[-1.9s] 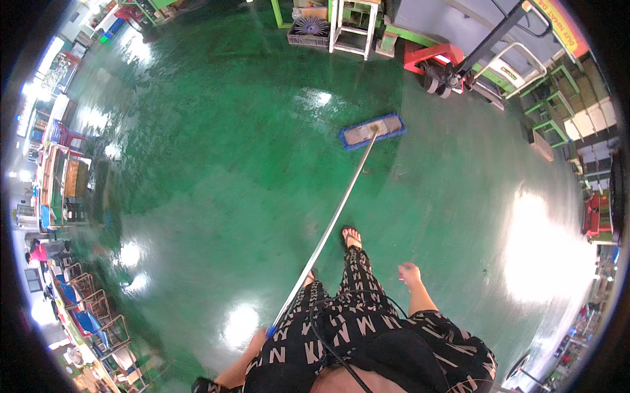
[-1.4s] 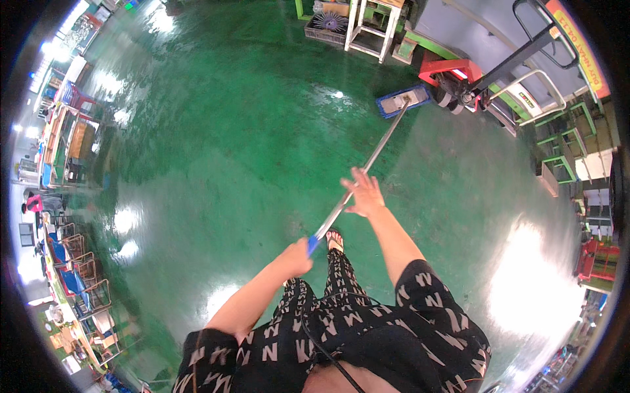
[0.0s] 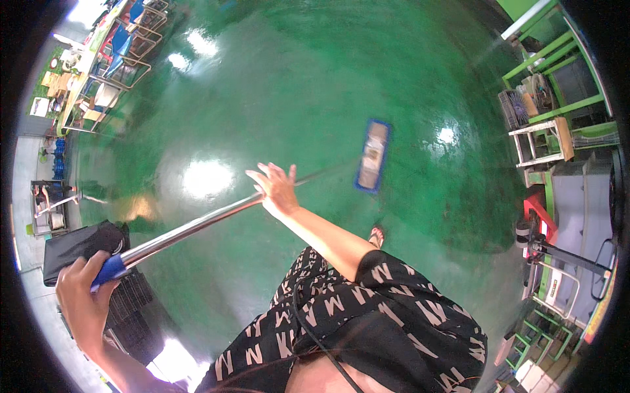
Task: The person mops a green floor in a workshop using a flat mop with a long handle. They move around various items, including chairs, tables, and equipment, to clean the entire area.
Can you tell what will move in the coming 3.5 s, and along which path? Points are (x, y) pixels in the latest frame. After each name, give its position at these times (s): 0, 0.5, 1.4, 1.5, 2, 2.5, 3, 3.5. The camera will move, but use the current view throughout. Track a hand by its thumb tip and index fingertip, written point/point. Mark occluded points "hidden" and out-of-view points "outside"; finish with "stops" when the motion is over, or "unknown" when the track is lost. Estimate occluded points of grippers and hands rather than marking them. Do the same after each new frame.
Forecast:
flat mop with long metal handle and blue head: (241, 205) (209, 155) (207, 92) (186, 95) (136, 80) (162, 29) (210, 38) (117, 69)
left hand: (111, 282)/(99, 254) (91, 234)/(69, 196) (133, 112)/(129, 101) (115, 123)/(111, 114) (74, 119)/(70, 108) (101, 46)/(100, 40) (155, 45)/(153, 42) (74, 85)/(72, 81)
right hand: (260, 186)/(251, 170) (256, 146)/(250, 142) (257, 92)/(253, 90) (230, 96)/(227, 93) (156, 91)/(152, 92) (188, 44)/(185, 43) (250, 45)/(255, 39) (139, 79)/(137, 78)

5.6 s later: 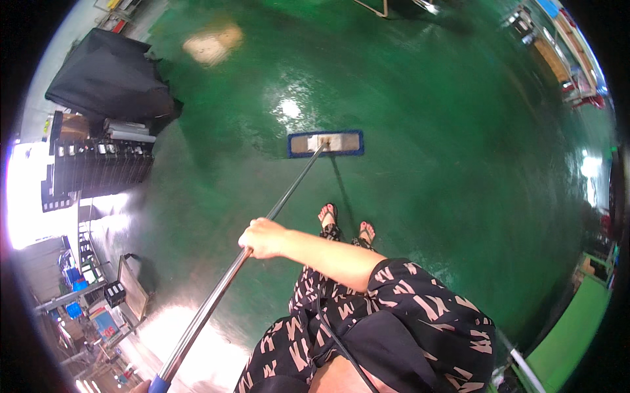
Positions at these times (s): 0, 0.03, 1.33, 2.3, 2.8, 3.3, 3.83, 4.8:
flat mop with long metal handle and blue head: (241, 260) (248, 256) (206, 337) outside (190, 360) (189, 364) outside (238, 392)
left hand: outside/(144, 379) outside/(148, 377) outside outside (121, 374)/(118, 374) (116, 376)/(114, 378) outside (182, 376)/(188, 377)
right hand: (249, 253)/(251, 248) (256, 250)/(258, 245) (209, 298)/(211, 297) (312, 380)/(314, 380) (194, 337)/(199, 339) (190, 351)/(195, 352) outside (233, 392)/(233, 392)

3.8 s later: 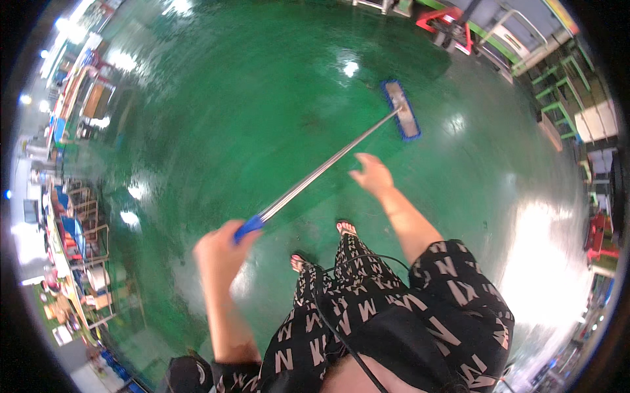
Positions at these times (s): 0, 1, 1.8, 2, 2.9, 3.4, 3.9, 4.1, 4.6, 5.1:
flat mop with long metal handle and blue head: (333, 160) (377, 260) (499, 141) (478, 168) (485, 145) (522, 105) (478, 191) (476, 188) (533, 124) (520, 147)
left hand: (258, 233)/(241, 227) (306, 379)/(296, 369) (477, 204)/(472, 196) (446, 256)/(440, 243) (463, 226)/(449, 225) (512, 141)/(506, 128) (452, 294)/(441, 288) (451, 293)/(439, 289) (525, 164)/(521, 161) (517, 216)/(511, 212)
right hand: (352, 173)/(358, 154) (451, 254)/(451, 253) (491, 280)/(489, 282) (481, 282)/(480, 284) (509, 243)/(507, 244) (530, 227)/(528, 228) (521, 238)/(519, 240) (523, 249)/(521, 251) (538, 211)/(536, 212) (542, 216)/(540, 217)

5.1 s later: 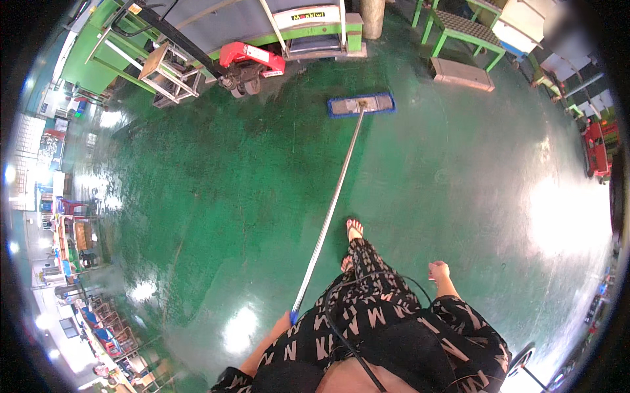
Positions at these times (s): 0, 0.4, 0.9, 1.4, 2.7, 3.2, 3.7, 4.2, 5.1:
flat mop with long metal handle and blue head: (337, 193) (333, 233) (410, 111) (427, 28) outside (447, 37) (446, 52) (448, 15) (518, 129)
left hand: (297, 320)/(289, 314) (276, 358)/(269, 355) (396, 202)/(386, 196) (434, 47)/(430, 49) (462, 22)/(461, 24) (471, 66)/(468, 70) (489, 62)/(472, 45) outside (593, 182)/(581, 157)
right hand: (430, 264)/(433, 263) (456, 295)/(456, 296) (478, 244)/(479, 247) (509, 221)/(508, 225) (460, 67)/(459, 63) (447, 58)/(436, 36) (431, 68)/(431, 68) (429, 32)/(434, 32) (481, 143)/(484, 141)

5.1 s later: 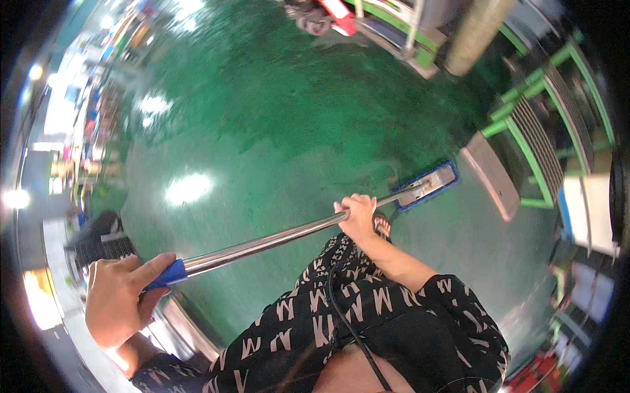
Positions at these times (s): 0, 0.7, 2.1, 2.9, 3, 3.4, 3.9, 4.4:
flat mop with long metal handle and blue head: (322, 224) (259, 276) (154, 260) (134, 238) (128, 237) (112, 201) (101, 188) (139, 187)
left hand: (162, 296)/(163, 258) (194, 391)/(179, 368) (114, 319)/(105, 303) (103, 268)/(102, 261) (99, 268)/(97, 260) (89, 238)/(87, 229) (71, 219)/(71, 211) (108, 195)/(109, 192)
right hand: (333, 207)/(344, 212) (297, 224)/(301, 220) (189, 245)/(195, 240) (168, 227)/(166, 222) (158, 224)/(156, 221) (133, 194)/(132, 193) (117, 186)/(118, 185) (173, 187)/(172, 184)

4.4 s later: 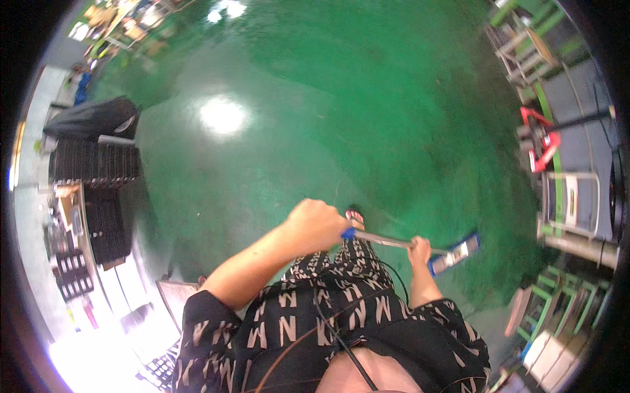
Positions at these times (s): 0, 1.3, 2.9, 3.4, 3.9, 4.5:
flat mop with long metal handle and blue head: (396, 243) (142, 116) (118, 85) (119, 68) (134, 80) (96, 135)
left hand: (337, 240)/(340, 227) (78, 159)/(81, 140) (85, 104)/(86, 101) (74, 89)/(78, 85) (97, 96)/(99, 94) (69, 157)/(69, 157)
right hand: (406, 246)/(410, 243) (180, 118)/(180, 116) (127, 95)/(132, 92) (135, 77)/(141, 73) (162, 81)/(164, 79) (112, 140)/(112, 138)

